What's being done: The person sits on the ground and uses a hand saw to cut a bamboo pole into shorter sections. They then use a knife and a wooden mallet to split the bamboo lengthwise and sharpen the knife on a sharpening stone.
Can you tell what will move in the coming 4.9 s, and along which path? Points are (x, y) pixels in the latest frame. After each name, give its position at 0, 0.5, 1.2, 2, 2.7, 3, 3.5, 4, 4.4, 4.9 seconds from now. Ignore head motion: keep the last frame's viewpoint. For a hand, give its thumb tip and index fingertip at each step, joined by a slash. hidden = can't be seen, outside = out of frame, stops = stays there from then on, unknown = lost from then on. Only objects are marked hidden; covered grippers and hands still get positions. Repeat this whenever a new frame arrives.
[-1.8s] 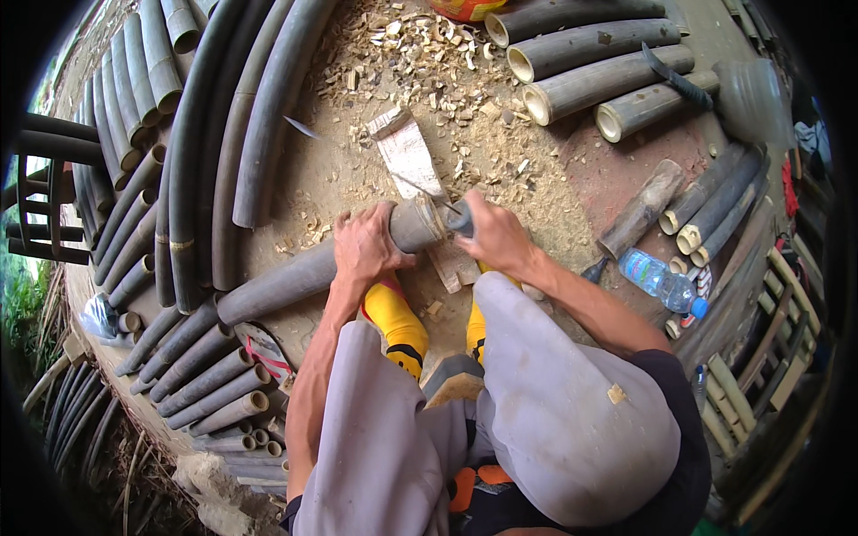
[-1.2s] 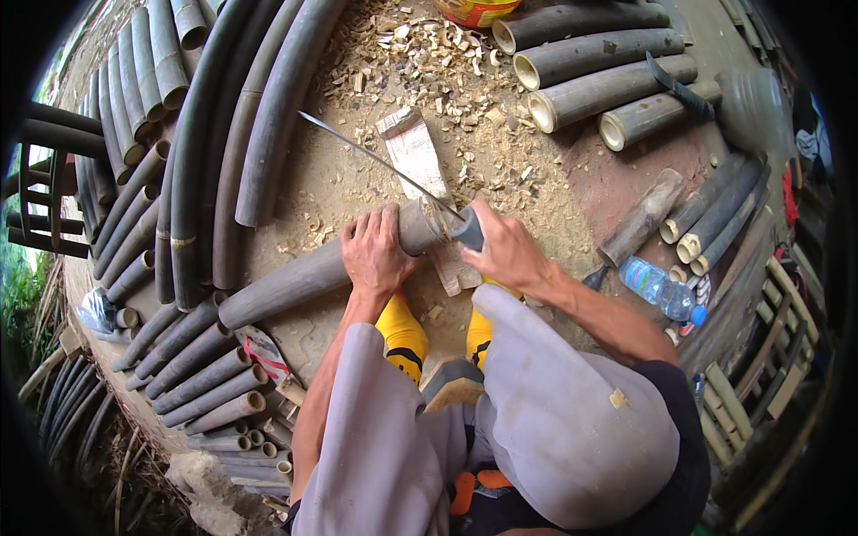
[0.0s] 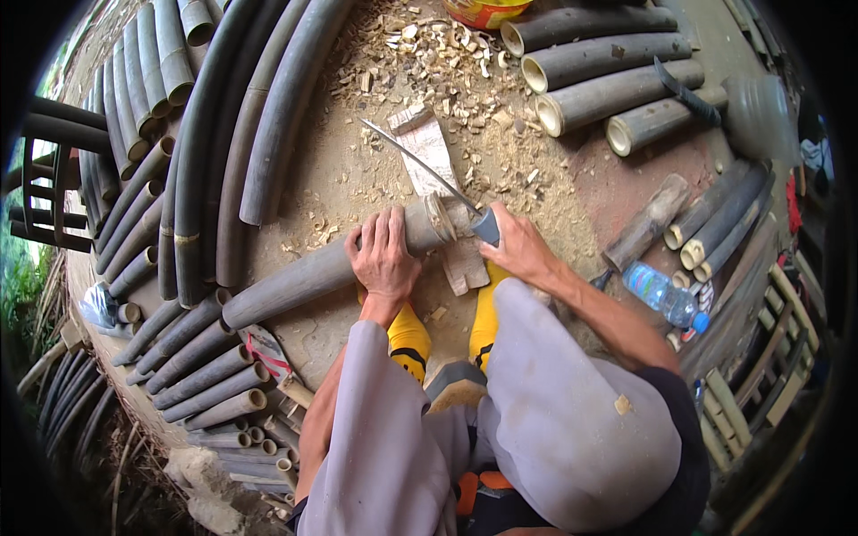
machete with a grey handle: (438, 180) (448, 187) (430, 146) (428, 148) (435, 179) (439, 143) (440, 131) (453, 182) (436, 168) (440, 172)
thick dark bamboo section: (335, 265) (344, 258) (342, 262) (341, 261) (343, 257) stops
right hand: (485, 240)/(492, 215) (486, 241)/(496, 217) (480, 246)/(494, 217) (478, 243)/(491, 215) (486, 242)/(493, 214) (491, 238)/(505, 200) (480, 233)/(497, 202) (488, 231)/(499, 207) stops

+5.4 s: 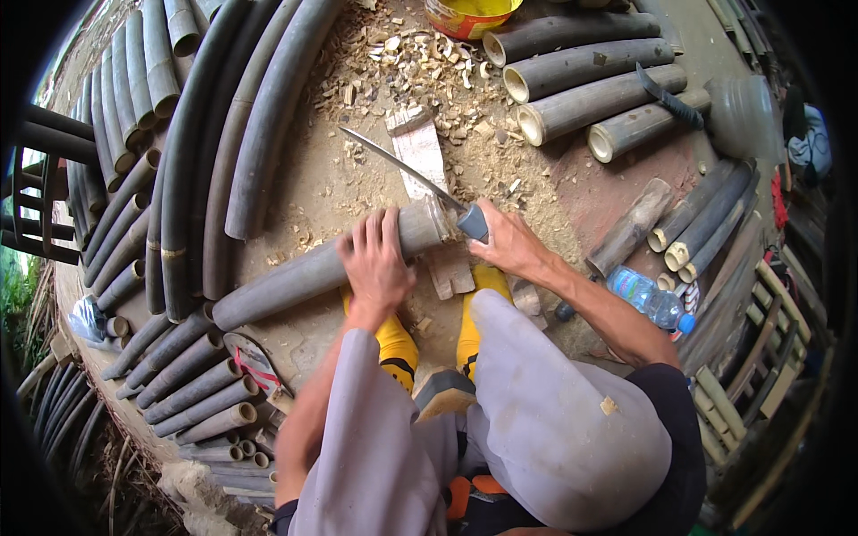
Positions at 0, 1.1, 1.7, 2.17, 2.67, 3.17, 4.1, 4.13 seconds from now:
machete with a grey handle: (426, 184) (410, 143) (424, 175) (424, 178) (436, 179) (421, 172) (442, 175) (439, 178)

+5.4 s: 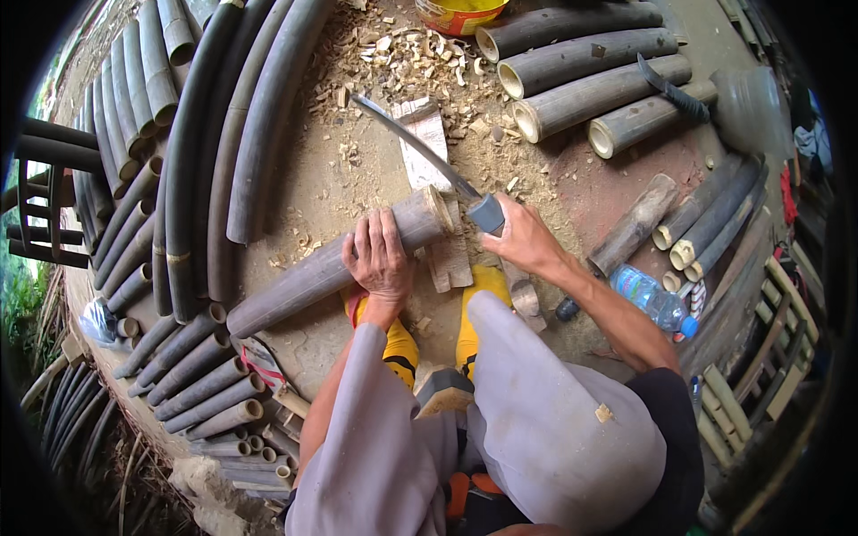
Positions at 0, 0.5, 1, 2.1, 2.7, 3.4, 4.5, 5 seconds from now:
machete with a grey handle: (436, 162) (429, 177) (413, 175) (445, 180) (437, 180) (448, 132) (471, 126) (468, 173)
left hand: (395, 236)/(387, 208) (405, 260)/(389, 202) (407, 251)/(388, 210) (402, 241)/(389, 208) (405, 251)/(396, 200) (408, 243)/(401, 203) (404, 227)/(401, 198) (406, 223)/(401, 197)
right hand: (485, 231)/(486, 204) (479, 242)/(484, 215) (472, 252)/(481, 218) (494, 247)/(498, 221) (482, 248)/(488, 218) (479, 249)/(492, 221) (490, 237)/(506, 207) (480, 240)/(491, 219)

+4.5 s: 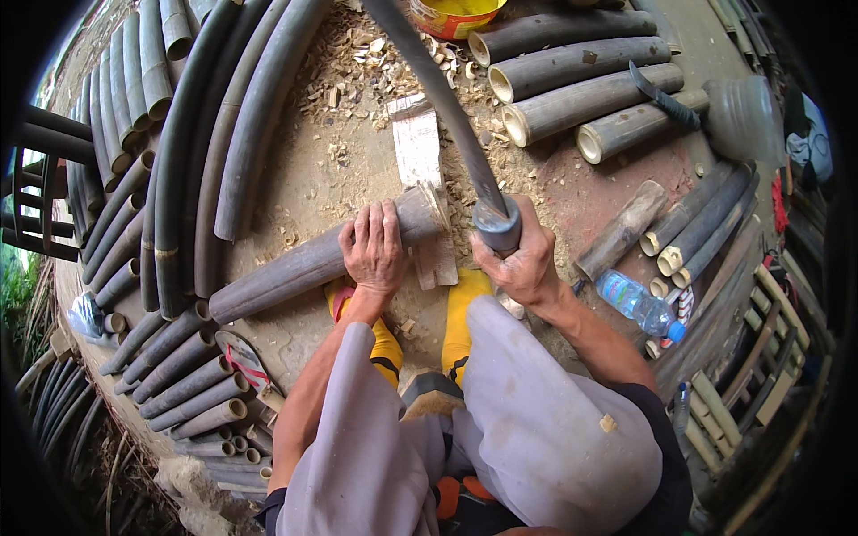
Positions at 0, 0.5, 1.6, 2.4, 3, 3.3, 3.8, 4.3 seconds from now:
machete with a grey handle: (459, 127) (454, 174) (439, 182) (428, 179) (469, 169) (580, 201) (609, 238) (595, 207)
thick dark bamboo section: (328, 256) (328, 253) (328, 260) (330, 258) (327, 260) (326, 255) (300, 133) (300, 133)
left hand: (389, 227)/(387, 198) (391, 223)/(387, 197) (395, 248)/(377, 206) (393, 237)/(376, 199) (391, 248)/(372, 202) (304, 299)/(281, 259) (263, 184)/(246, 157) (302, 291)/(294, 275)
right hand: (475, 238)/(492, 208) (465, 242)/(476, 220) (484, 246)/(488, 224) (474, 245)/(477, 222) (491, 256)/(500, 234) (532, 274)/(541, 262) (559, 261)/(563, 264) (547, 242)/(590, 231)

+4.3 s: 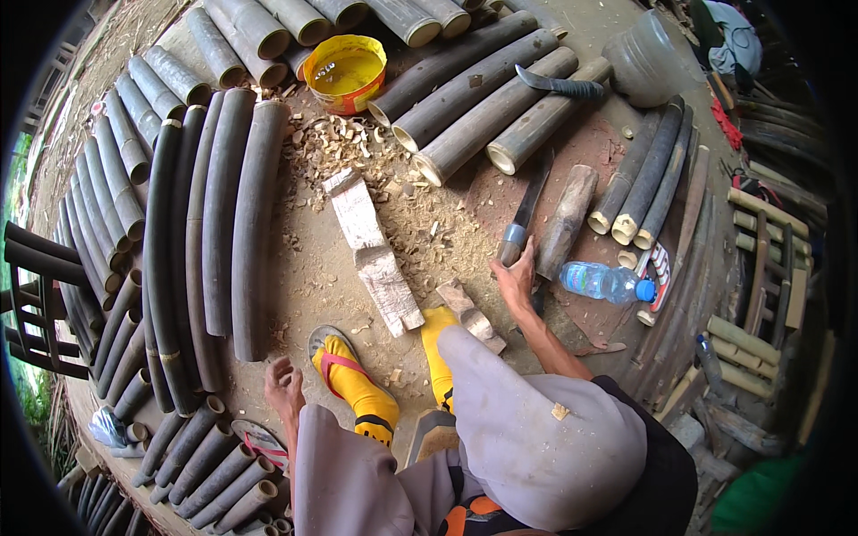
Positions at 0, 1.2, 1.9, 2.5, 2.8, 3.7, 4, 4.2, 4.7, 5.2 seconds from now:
machete with a grey handle: (526, 210) (500, 255) stops
thick dark bamboo section: (253, 225) (253, 225) (270, 243) (332, 220) (399, 188) (560, 165) (549, 159) stops
dark bamboo section with a pale lengthwise line: (220, 208) (220, 208) (220, 208) (220, 208) (220, 208) (220, 208) (220, 208) (212, 220) (240, 208) (331, 240)
pale notched wooden block: (371, 252) (361, 267) (353, 257) (341, 267) stops
left hand: (294, 372)/(284, 360) (288, 382)/(277, 375) (298, 365)/(299, 361) (341, 376)/(342, 364) (334, 370)/(332, 356) (335, 365)/(332, 353) (284, 348)/(277, 338) (235, 321)/(205, 316) (263, 316)/(227, 307) (368, 361)/(346, 337)
right hand: (496, 260)/(533, 234) (416, 264)/(385, 240) (373, 256)/(362, 232) (367, 318)/(365, 291) (414, 320)/(417, 277) (535, 192)/(560, 198) (481, 243)/(487, 220) (431, 279)/(423, 259) (424, 291)/(415, 277) (371, 315)/(371, 300)

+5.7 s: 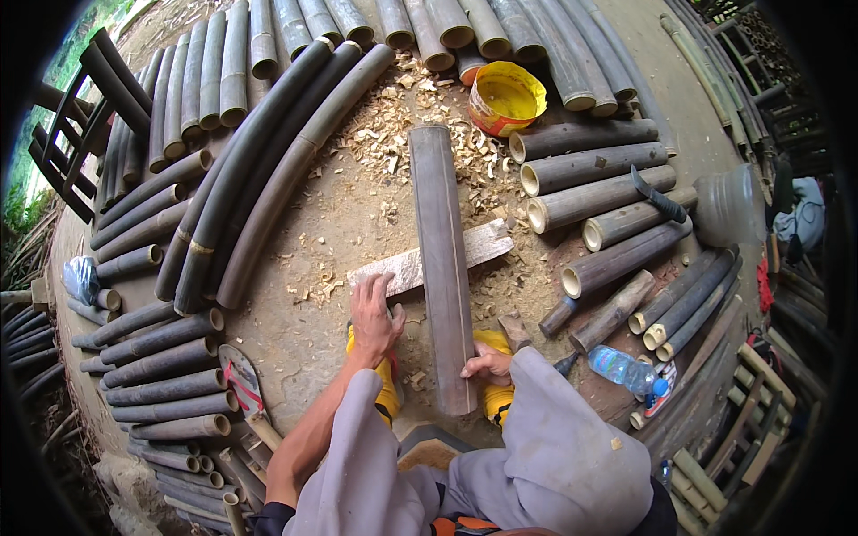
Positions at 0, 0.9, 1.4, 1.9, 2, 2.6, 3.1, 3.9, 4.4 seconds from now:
machete with a grey handle: (560, 315) (560, 315) (560, 315) (560, 315) (560, 315) (560, 315) (560, 315) (564, 313) (584, 321)
dark bamboo section with a pale lengthwise line: (444, 268) (444, 316) (443, 326) (441, 328) (441, 328) (435, 320) (431, 319) (427, 322) (436, 317)
pale notched wooden block: (418, 265) (387, 238) (424, 232) (419, 233) (418, 232) (418, 234) (419, 232) (402, 240) (402, 240)
left hand: (404, 310)/(391, 274) (369, 256)/(367, 221) (372, 272)/(374, 225) (372, 274)/(371, 228) (371, 277)/(369, 228) (371, 276)/(369, 226) (364, 268)/(360, 226) (369, 324)/(358, 305) (439, 326)/(411, 299)
right hand: (461, 368)/(450, 340) (422, 319)/(457, 273) (440, 357)/(463, 313) (437, 358)/(464, 319) (438, 356)/(463, 318) (430, 345)/(450, 309) (425, 346)/(447, 308) (549, 307)/(578, 304) (536, 355)/(554, 343)

